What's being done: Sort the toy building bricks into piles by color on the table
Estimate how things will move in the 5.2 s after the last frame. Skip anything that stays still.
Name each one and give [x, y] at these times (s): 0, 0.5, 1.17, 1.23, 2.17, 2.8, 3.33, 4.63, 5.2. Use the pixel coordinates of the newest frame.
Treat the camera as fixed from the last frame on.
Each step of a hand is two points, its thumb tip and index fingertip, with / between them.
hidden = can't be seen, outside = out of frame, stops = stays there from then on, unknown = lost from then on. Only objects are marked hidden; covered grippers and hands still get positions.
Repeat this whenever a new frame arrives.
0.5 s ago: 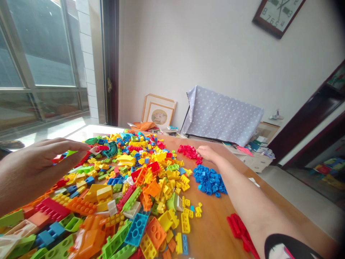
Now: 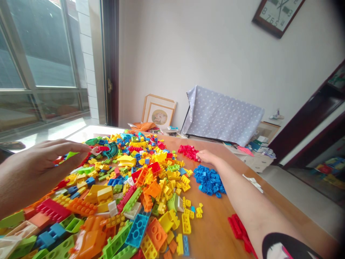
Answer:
right hand: [195, 156]/[197, 160] [187, 155]/[189, 157] [178, 192]/[175, 193] [172, 206]/[170, 207] [121, 254]/[121, 258] [112, 175]/[110, 173] [111, 202]/[118, 197] [126, 177]/[123, 176] [127, 174]/[124, 173]

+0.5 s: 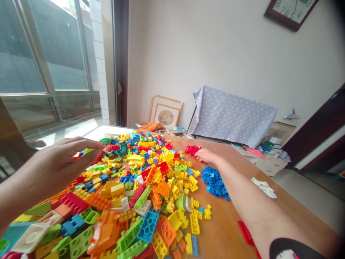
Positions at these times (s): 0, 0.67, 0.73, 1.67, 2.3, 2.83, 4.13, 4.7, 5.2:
right hand: [194, 155]/[195, 158] [187, 191]/[183, 192] [181, 205]/[178, 206] [135, 247]/[134, 251] [124, 173]/[121, 170] [123, 197]/[129, 194] [137, 175]/[133, 174] [137, 172]/[133, 172] [137, 174]/[133, 170]

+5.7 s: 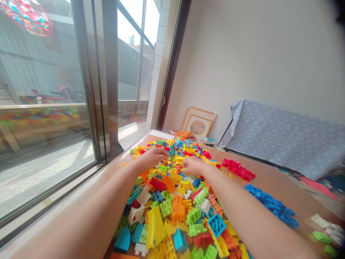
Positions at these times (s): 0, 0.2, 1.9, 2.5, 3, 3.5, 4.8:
left hand: [167, 160]/[168, 159] [168, 160]/[168, 160] [163, 159]/[164, 160] [163, 165]/[162, 166] [162, 164]/[163, 166] [165, 162]/[165, 164] [155, 145]/[157, 147]
right hand: [186, 172]/[183, 169] [185, 172]/[182, 169] [177, 170]/[174, 168] [176, 169]/[173, 166] [174, 170]/[167, 167] [172, 172]/[172, 168] [177, 162]/[174, 160]

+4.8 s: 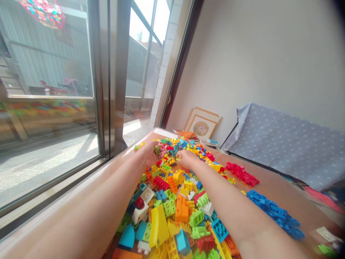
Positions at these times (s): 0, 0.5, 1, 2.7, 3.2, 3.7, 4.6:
right hand: [181, 162]/[177, 160] [180, 165]/[176, 162] [180, 161]/[181, 160] [170, 144]/[169, 144] [171, 164]/[171, 161] [178, 162]/[180, 161] [172, 150]/[171, 150]

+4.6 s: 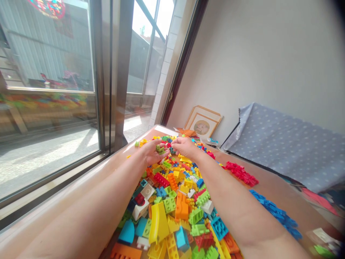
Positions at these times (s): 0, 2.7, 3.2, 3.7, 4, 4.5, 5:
handful of small light green bricks: [160, 149] [154, 138] [155, 138] [156, 138] [157, 133] [160, 135] [186, 157]
left hand: [162, 141]/[163, 142] [154, 129]/[157, 130] unknown
right hand: [173, 148]/[172, 147] [169, 159]/[171, 158] unknown

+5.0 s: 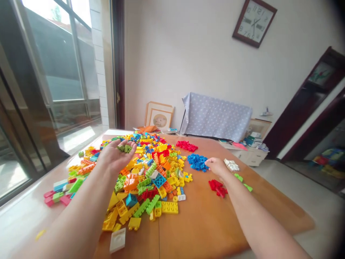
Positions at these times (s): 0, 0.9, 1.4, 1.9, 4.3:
handful of small light green bricks: [125, 148] [143, 157] [148, 160] hidden [230, 187]
left hand: [122, 142]/[124, 141] [140, 150]/[144, 150] [142, 152]/[150, 151] unknown
right hand: [205, 163]/[206, 166] [202, 153]/[201, 152] [190, 155]/[188, 154] [172, 154]/[168, 156] [233, 182]/[229, 178]

